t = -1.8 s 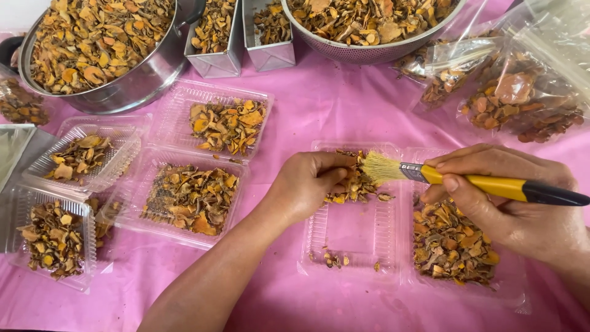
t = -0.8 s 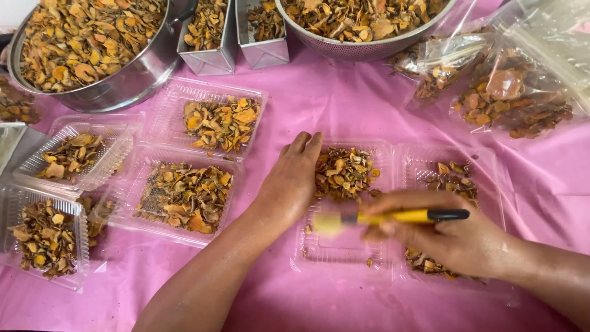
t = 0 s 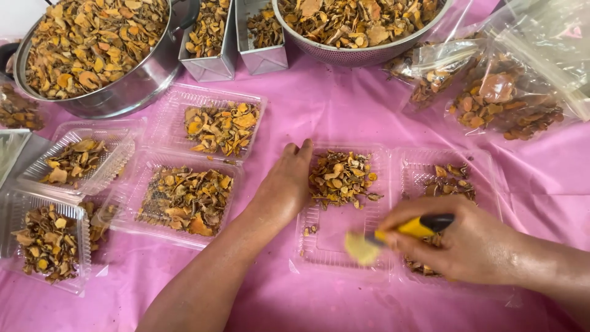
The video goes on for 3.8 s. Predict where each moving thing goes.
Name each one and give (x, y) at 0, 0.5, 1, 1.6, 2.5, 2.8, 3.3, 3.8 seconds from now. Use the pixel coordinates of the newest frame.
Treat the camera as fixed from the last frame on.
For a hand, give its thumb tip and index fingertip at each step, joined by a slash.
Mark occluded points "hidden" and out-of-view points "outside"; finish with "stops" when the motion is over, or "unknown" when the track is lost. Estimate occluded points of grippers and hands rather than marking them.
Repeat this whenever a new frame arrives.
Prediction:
yellow-handled paintbrush: (404, 231) (367, 250) (385, 212) (447, 175) (451, 213) (456, 156) (410, 164) (435, 168)
clear plastic clamshell container with dried slices: (395, 217) (397, 214) (393, 212) (411, 240) (359, 200) (362, 178) (352, 158) (347, 158)
bunch of dried turmeric slices: (341, 178) (341, 178) (341, 178) (344, 236) (331, 267) (382, 232) (387, 199) (390, 202)
left hand: (285, 192)/(306, 141) (287, 184)/(303, 133) (294, 180)/(298, 134) (277, 207)/(283, 217) (287, 229)/(313, 223) (316, 236)/(330, 234) (334, 224)/(341, 213) (336, 230)/(339, 217)
right hand: (391, 239)/(377, 233) (365, 256)/(343, 242) (379, 226)/(360, 200) (442, 187)/(431, 170) (446, 218)/(429, 207) (449, 162)/(436, 148) (414, 173)/(389, 155) (431, 178)/(415, 159)

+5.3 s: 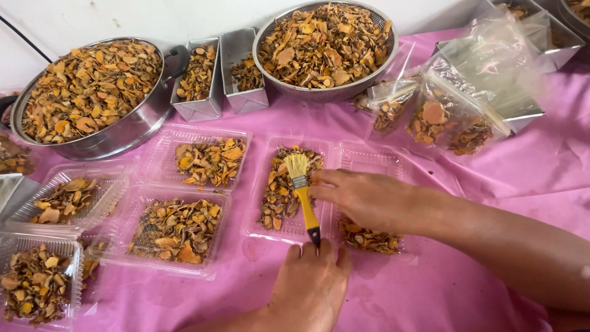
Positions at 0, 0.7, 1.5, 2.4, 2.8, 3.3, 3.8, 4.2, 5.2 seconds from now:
small clear zip bag: hidden (515, 66) (344, 169) (308, 176) (290, 171) (287, 177) (292, 179) (318, 179) (299, 171)
bunch of dried turmeric slices: (371, 237) (371, 237) (371, 237) (371, 237) (364, 231) (363, 231) (365, 177) (354, 164) (359, 234)
left hand: (332, 278)/(338, 256) (364, 233)/(348, 229) (344, 198)/(362, 135) (336, 201)/(344, 122) (312, 201)/(328, 122) (307, 199)/(325, 119) (322, 202)/(331, 123) (348, 203)/(346, 119) (296, 180)/(259, 64)
right hand: (362, 191)/(307, 188) (540, 63)/(555, 67) (360, 153)/(350, 139) (358, 165)/(342, 160) (367, 232)/(338, 215) (360, 225)/(338, 216) (360, 185)/(354, 185) (356, 165)/(346, 154) (363, 234)/(333, 219)

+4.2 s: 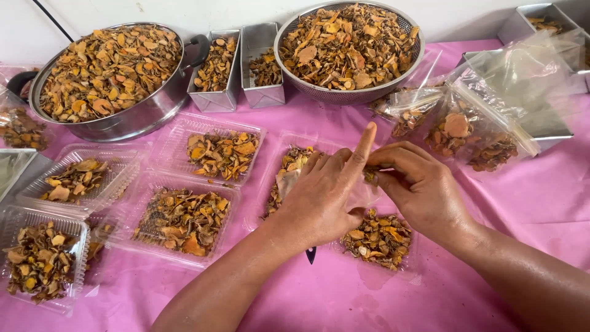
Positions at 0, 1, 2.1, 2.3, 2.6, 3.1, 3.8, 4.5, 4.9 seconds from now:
small clear zip bag: (332, 186) (318, 178) (352, 183) (351, 182) (355, 189) (362, 208) (353, 184) (340, 182) (342, 178)
bunch of dried turmeric slices: (371, 174) (366, 244) (364, 181) (377, 237) (377, 237) (377, 237) (377, 237) (368, 225) (391, 159)
left hand: (360, 213)/(369, 128) (315, 188)/(287, 63) (358, 205)/(358, 114) (367, 205)/(342, 102) (378, 206)/(339, 102) (376, 238)/(359, 137) (366, 226)/(353, 143) (335, 214)/(332, 148) (349, 210)/(332, 146)
right hand: (373, 175)/(364, 163) (370, 246)/(341, 227) (373, 175)/(366, 170) (389, 168)/(370, 161) (388, 183)/(387, 174) (393, 222)/(382, 214) (402, 195)/(380, 151) (377, 222)/(369, 217) (385, 168)/(383, 156)

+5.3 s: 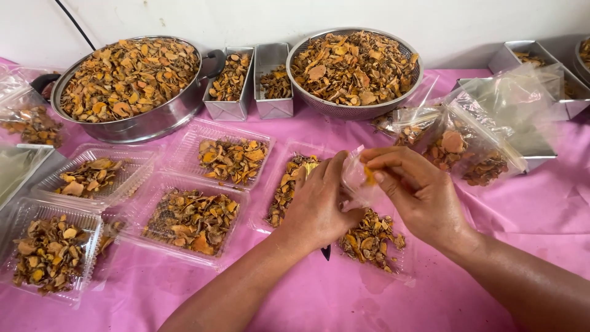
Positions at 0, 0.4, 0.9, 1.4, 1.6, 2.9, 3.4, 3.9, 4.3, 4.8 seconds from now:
small clear zip bag: (353, 183) (328, 158) (336, 189) (340, 190) (347, 194) (347, 212) (340, 195) (340, 201) (341, 200) (348, 206)
bunch of dried turmeric slices: (369, 175) (370, 236) (365, 239) (384, 201) (372, 195) (380, 234) stops
left hand: (361, 213)/(346, 153) (359, 190)/(333, 126) (320, 217)/(334, 165) (325, 220)/(335, 166) (336, 223)/(343, 165) (361, 234)/(374, 184) (360, 222)/(371, 175) (323, 211)/(375, 186) (350, 232)/(372, 205) (356, 239)/(383, 191)
right hand: (374, 175)/(366, 166) (387, 184)/(379, 169) (367, 233)/(361, 229) (384, 197)/(377, 190) (367, 188)/(363, 182) (383, 211)/(378, 225) (363, 189)/(345, 200) (371, 205)/(351, 214) (374, 189)/(344, 209) (359, 195)/(352, 213)

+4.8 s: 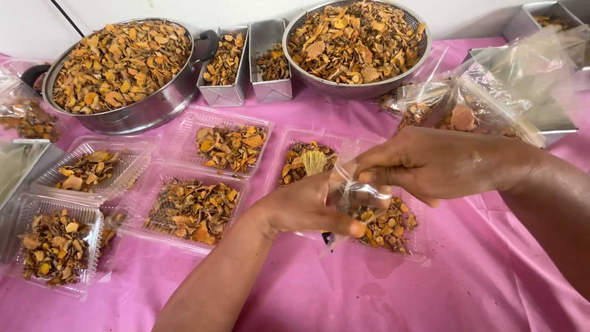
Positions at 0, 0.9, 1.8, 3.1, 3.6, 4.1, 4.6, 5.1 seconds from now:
small clear zip bag: (350, 194) (329, 155) (387, 140) (373, 136) (371, 142) (352, 165) (379, 178) (378, 191)
left hand: (359, 229)/(388, 176) (355, 184)/(346, 119) (370, 187)/(355, 122) (348, 156)/(364, 148) (349, 158)/(338, 122) (381, 190)/(317, 114) (371, 209)/(366, 135) (365, 214)/(368, 157)
right hand: (362, 181)/(356, 201) (344, 221)/(357, 134) (383, 180)/(375, 182) (382, 153)/(362, 156) (391, 143)/(371, 131) (369, 199)/(349, 154) (396, 166)/(386, 153) (380, 172)/(370, 171)

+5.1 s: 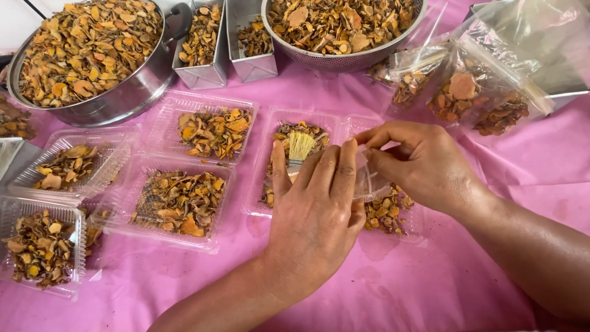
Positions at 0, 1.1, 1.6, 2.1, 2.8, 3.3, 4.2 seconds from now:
small clear zip bag: (364, 175) (330, 160) (335, 159) (337, 150) (330, 139) (313, 128) (337, 157)
bunch of dried turmeric slices: (387, 210) (367, 157) (351, 144) (353, 146) (367, 209) stops
left hand: (352, 201)/(350, 139) (346, 193)/(307, 98) (353, 187)/(312, 96) (355, 175)/(302, 91) (354, 170)/(261, 75) (338, 154)/(231, 61) (333, 181)/(330, 100)
right hand: (367, 153)/(357, 153) (372, 162)/(361, 155) (358, 143)/(348, 129) (364, 132)/(344, 114) (391, 111)/(379, 98) (380, 141)/(365, 122) (362, 197)/(349, 194)

